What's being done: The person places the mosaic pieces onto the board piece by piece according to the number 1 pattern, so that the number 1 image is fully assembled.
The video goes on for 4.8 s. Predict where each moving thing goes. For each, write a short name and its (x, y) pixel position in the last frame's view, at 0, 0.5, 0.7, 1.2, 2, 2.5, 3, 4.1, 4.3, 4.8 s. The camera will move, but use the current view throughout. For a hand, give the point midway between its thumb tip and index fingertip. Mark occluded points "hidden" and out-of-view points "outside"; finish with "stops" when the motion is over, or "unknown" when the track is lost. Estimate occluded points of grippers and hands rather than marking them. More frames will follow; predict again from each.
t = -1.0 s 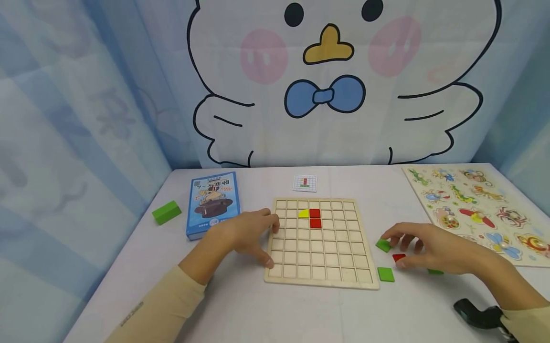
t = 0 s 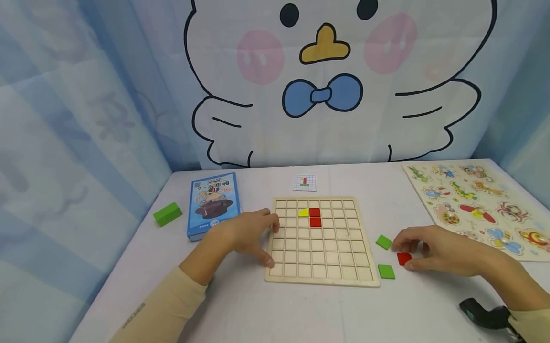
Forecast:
red square tile: (404, 258) (396, 237) (392, 234) (383, 229) (367, 213) (352, 210) (330, 206) (316, 228) (315, 230) (315, 233)
right hand: (396, 256) (393, 236) (391, 235) (380, 227) (366, 213) (351, 210) (330, 209) (313, 230) stops

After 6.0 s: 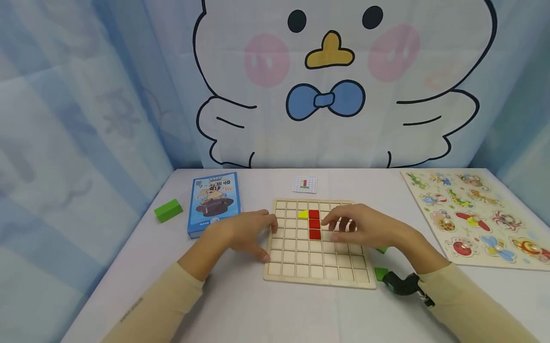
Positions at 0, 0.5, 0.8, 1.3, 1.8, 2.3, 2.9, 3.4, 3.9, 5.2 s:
green square tile: (381, 273) (381, 273) (381, 273) (381, 273) (381, 273) (381, 273) (384, 265) (381, 256) (367, 239) (336, 225)
right hand: (327, 233) (349, 232) (362, 237) (372, 250) (383, 263) (380, 269) (383, 264) (379, 254) (366, 240) (335, 225)

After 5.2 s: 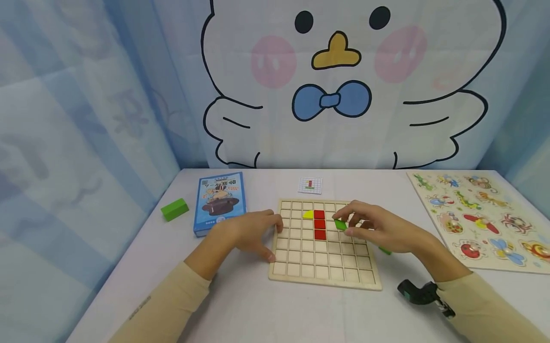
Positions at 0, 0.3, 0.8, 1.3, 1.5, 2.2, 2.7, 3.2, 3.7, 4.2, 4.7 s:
green square tile: (341, 225) (330, 225) (319, 230) (310, 239) (308, 241) stops
right hand: (341, 225) (331, 226) (318, 229) (311, 238) (309, 242) (309, 243) (309, 243) (317, 240) (338, 237) (361, 241) (384, 238)

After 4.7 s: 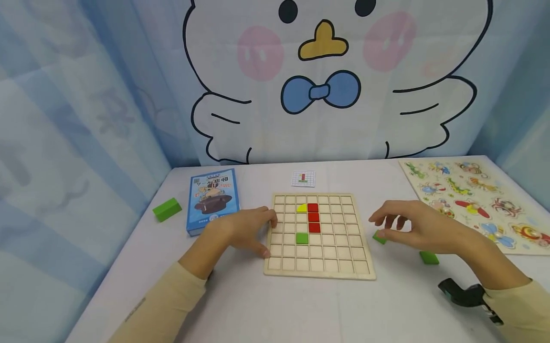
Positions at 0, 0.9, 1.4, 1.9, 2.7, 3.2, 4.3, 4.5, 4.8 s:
green square tile: (429, 257) (429, 257) (429, 257) (428, 258) (400, 238) (375, 222) (334, 210) (333, 208) (331, 206)
right hand: (375, 230) (399, 245) (410, 251) (419, 254) (403, 236) (375, 222) (336, 211) (334, 209) (331, 208)

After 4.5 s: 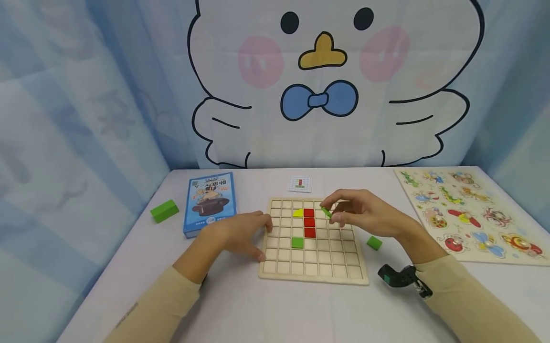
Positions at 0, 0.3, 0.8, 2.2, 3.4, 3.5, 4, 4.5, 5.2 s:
green square tile: (327, 212) (324, 210) (315, 218) (309, 243) stops
right hand: (329, 214) (326, 212) (317, 218) (308, 240) (311, 245) (311, 246) (311, 246) (315, 240) (337, 232)

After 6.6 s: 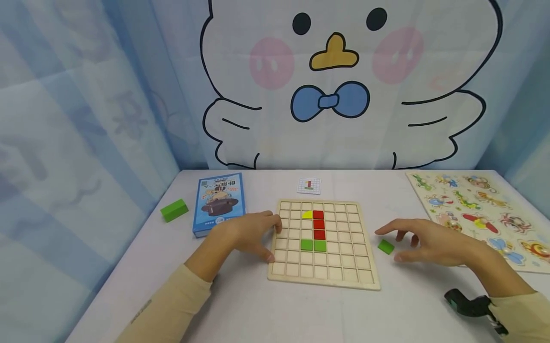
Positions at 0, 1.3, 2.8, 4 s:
green square tile: (386, 247) (386, 248) (365, 227) (339, 230)
right hand: (385, 244) (382, 245) (363, 227) (337, 230)

